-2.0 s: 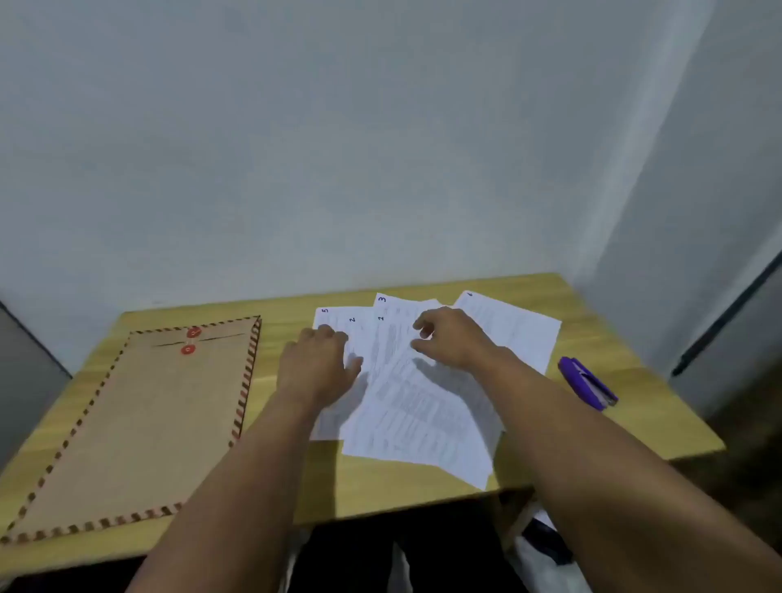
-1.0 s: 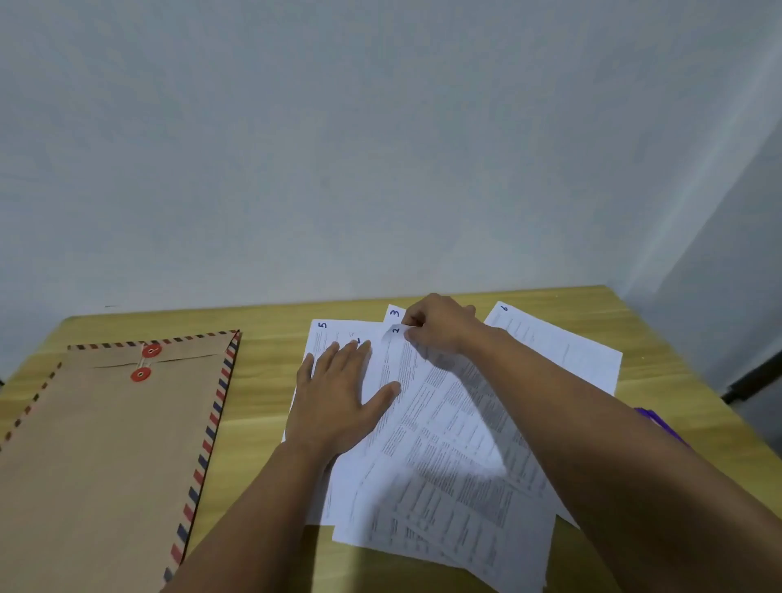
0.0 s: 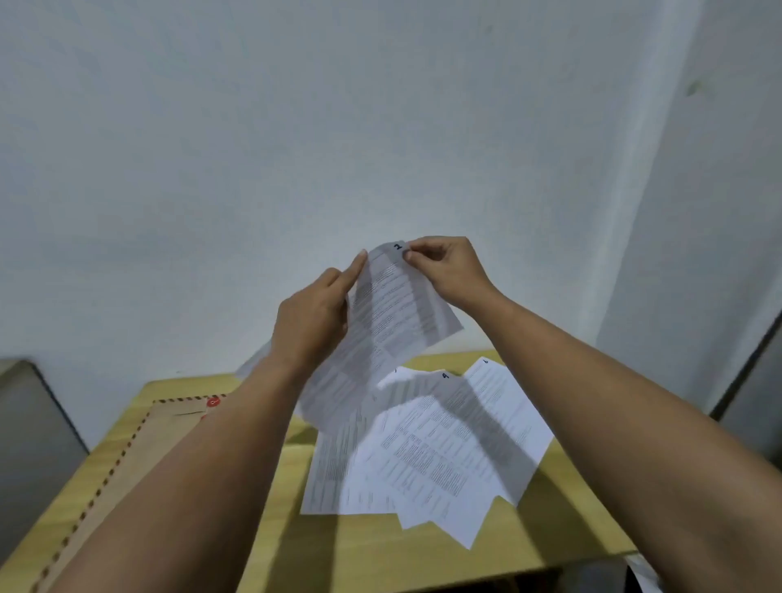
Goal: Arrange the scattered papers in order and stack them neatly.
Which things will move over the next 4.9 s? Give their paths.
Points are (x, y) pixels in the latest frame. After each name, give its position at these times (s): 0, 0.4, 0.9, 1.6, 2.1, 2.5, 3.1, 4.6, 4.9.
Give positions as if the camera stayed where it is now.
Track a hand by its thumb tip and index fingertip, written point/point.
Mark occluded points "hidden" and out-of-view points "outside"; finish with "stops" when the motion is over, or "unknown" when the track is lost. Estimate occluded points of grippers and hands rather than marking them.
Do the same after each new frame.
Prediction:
printed sheet numbered 1: (354, 336) (319, 405) (282, 480) (286, 478) (284, 471) (272, 441) (287, 384) (371, 449) (368, 452)
printed sheet numbered 2: (434, 452) (434, 452) (434, 452) (414, 457) (412, 441) (405, 400) (360, 353) (389, 444) hidden
left hand: (337, 299)/(361, 250) (311, 321)/(325, 318) (278, 417)/(287, 419) (282, 425)/(302, 400) (282, 421)/(303, 397) (264, 388)/(290, 360) (263, 319)/(294, 285) (360, 353)/(359, 363) (351, 355)/(356, 363)
right hand: (408, 255)/(403, 253) (383, 303)/(378, 292) (393, 381)/(384, 378) (376, 398)/(375, 389) (375, 380)/(366, 374) (381, 314)/(378, 317) (380, 246)/(375, 247) (405, 315)/(399, 327) (413, 352)/(413, 351)

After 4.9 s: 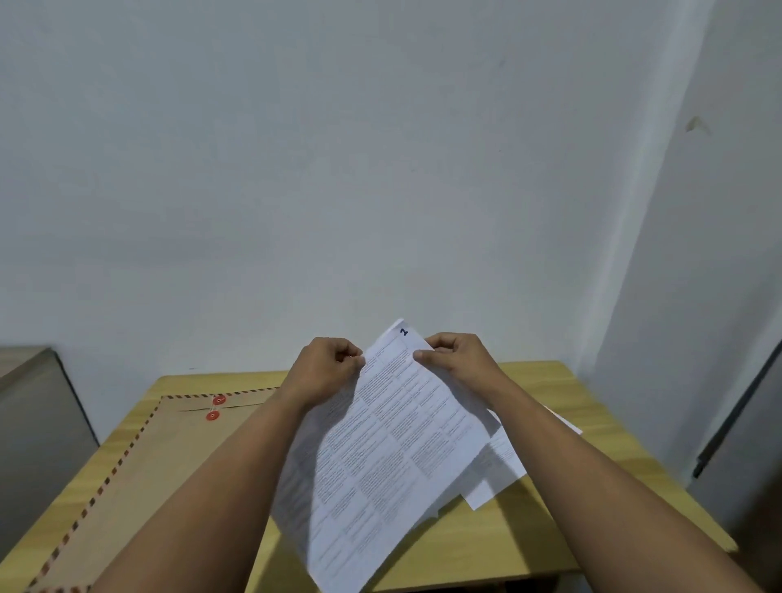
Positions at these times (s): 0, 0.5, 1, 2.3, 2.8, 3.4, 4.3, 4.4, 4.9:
printed sheet numbered 1: (373, 446) (351, 465) (344, 463) (340, 382) (349, 403) (351, 460) (353, 461) (353, 454) (352, 407)
printed sheet numbered 3: hidden (427, 440) (432, 449) (358, 376) hidden hidden hidden hidden hidden
printed sheet numbered 4: (437, 454) (437, 454) (437, 454) (437, 454) (437, 454) (450, 468) (463, 429) (460, 416) (387, 381)
left hand: (360, 356)/(364, 365) (336, 410)/(345, 414) (328, 418)/(346, 402) (313, 318)/(323, 285) (331, 326)/(342, 290) (339, 397)/(360, 377) (351, 403)/(371, 382) (350, 397)/(371, 375) (345, 351)/(364, 316)
right hand: (418, 357)/(418, 356) (396, 386)/(395, 372) (403, 389)/(415, 372) (390, 276)/(382, 276) (399, 300)/(390, 290) (459, 397)/(454, 385) (452, 357)/(449, 362) (446, 344)/(442, 348) (415, 291)/(411, 294)

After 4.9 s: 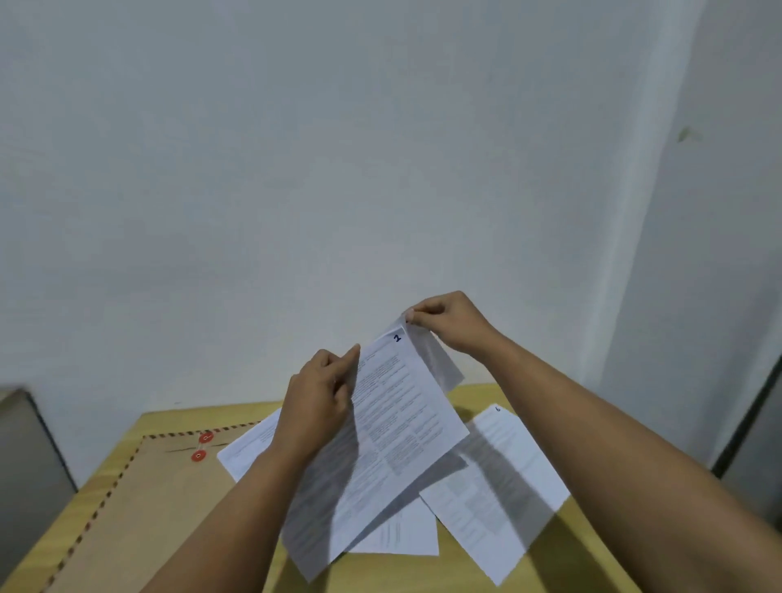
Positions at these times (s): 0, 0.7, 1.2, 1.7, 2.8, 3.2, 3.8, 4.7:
printed sheet numbered 1: (348, 446) (337, 443) (311, 483) (296, 515) (308, 442) (318, 439) (372, 468) (369, 489)
printed sheet numbered 5: (391, 495) (391, 495) (391, 495) (385, 479) (333, 434) (348, 442) hidden hidden
printed sheet numbered 6: (499, 487) (499, 487) (499, 487) (499, 487) (499, 487) (499, 487) (499, 487) (510, 518)
left hand: (339, 383)/(358, 344) (320, 370)/(334, 334) (292, 407)/(309, 370) (283, 454)/(310, 420) (277, 378)/(296, 351) (275, 362)/(288, 334) (346, 401)/(356, 383) (351, 433)/(365, 423)
right hand: (412, 316)/(408, 320) (389, 350)/(381, 338) (391, 376)/(392, 361) (375, 436)/(379, 400) (378, 346)/(370, 351) (380, 333)/(378, 345) (442, 379)/(434, 375) (494, 442)/(502, 434)

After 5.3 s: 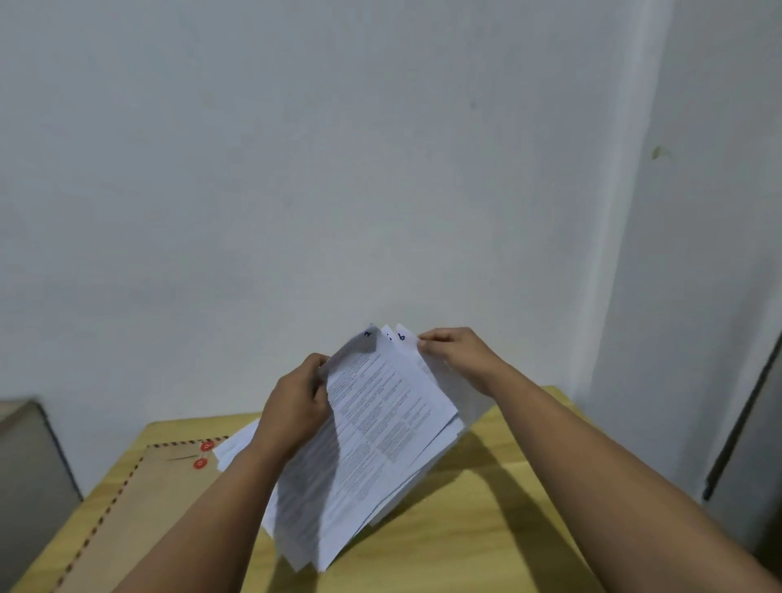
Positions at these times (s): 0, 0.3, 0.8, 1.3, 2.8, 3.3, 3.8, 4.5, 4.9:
printed sheet numbered 1: (348, 438) (341, 422) (376, 399) (399, 391) (422, 405) (420, 400) (415, 418) (399, 504) (411, 528)
left hand: (318, 384)/(333, 374) (309, 366)/(316, 359) (338, 364)/(345, 364) (346, 373)/(351, 365) (373, 414)/(390, 411) (364, 420)/(384, 412) (351, 406)/(376, 399) (390, 438)/(407, 408) (403, 472)/(425, 449)
right hand: (422, 345)/(416, 346) (388, 336)/(383, 335) (400, 332)/(393, 326) (449, 367)/(456, 352) (467, 407)/(453, 401) (470, 414)/(457, 408) (473, 410)/(463, 398) (461, 442)/(453, 420) (452, 445)/(452, 442)

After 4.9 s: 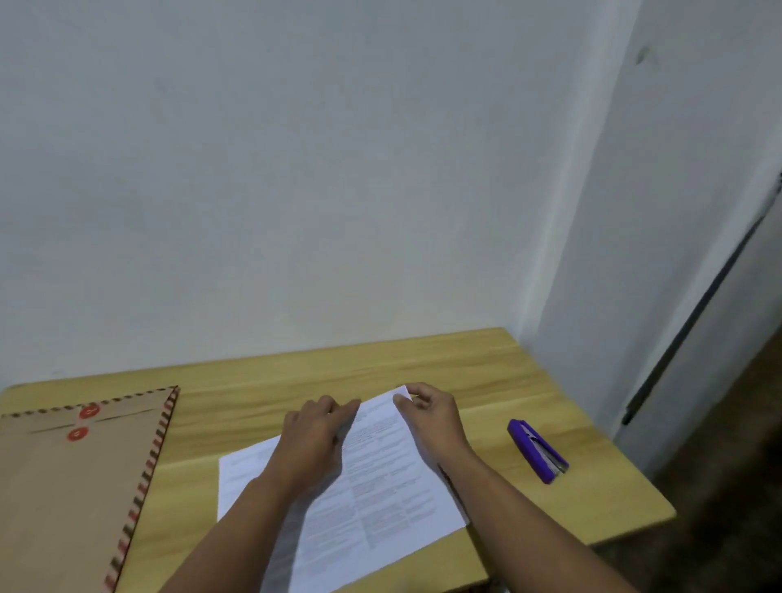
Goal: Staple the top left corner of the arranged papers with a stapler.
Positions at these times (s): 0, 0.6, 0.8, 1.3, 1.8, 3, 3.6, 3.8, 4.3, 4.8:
purple stapler: (538, 450) (538, 450) (538, 450) (477, 419) (445, 399) (421, 401) stops
left hand: (334, 431)/(361, 403) (340, 437)/(358, 408) (362, 437)/(358, 410) (368, 443)/(357, 413) stops
right hand: (390, 398)/(392, 395) (424, 382)/(424, 379) (461, 400)/(482, 392) (467, 407)/(484, 412) (439, 413)/(423, 400) (402, 417)/(406, 408) (402, 422)/(405, 410) (399, 415)/(405, 409) (403, 417)/(413, 411) (404, 413)/(414, 411)

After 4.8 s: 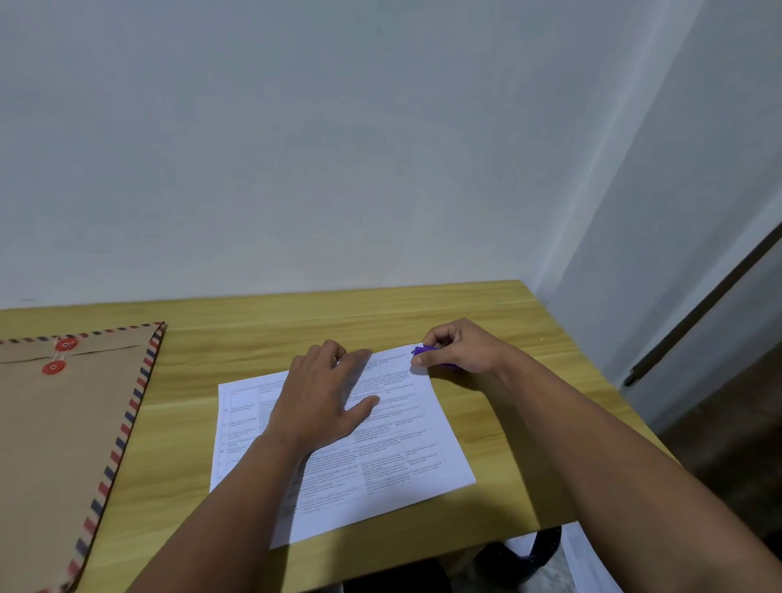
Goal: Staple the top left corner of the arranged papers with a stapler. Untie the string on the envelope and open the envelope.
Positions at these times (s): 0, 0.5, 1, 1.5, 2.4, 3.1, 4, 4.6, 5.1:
purple stapler: (431, 355) (427, 352) hidden hidden (540, 376) (540, 376) (540, 376) hidden hidden
brown string-tie envelope with striped border: (33, 452) (33, 452) (33, 452) (33, 452) (33, 452) (32, 467) (139, 494) stops
left hand: (376, 399)/(365, 354) (376, 399)/(366, 355) (376, 398)/(366, 355) (376, 398)/(366, 355) (317, 353)/(311, 330) outside (95, 430)/(73, 389) (107, 408)/(98, 367) (90, 407)/(98, 367)
right hand: (412, 365)/(423, 363) (393, 356)/(432, 363) (420, 343)/(431, 364) (417, 338)/(429, 364) (421, 323)/(438, 322) (32, 417)/(100, 352) (155, 392)/(177, 377) (138, 365)/(148, 360) (109, 388)/(111, 399)

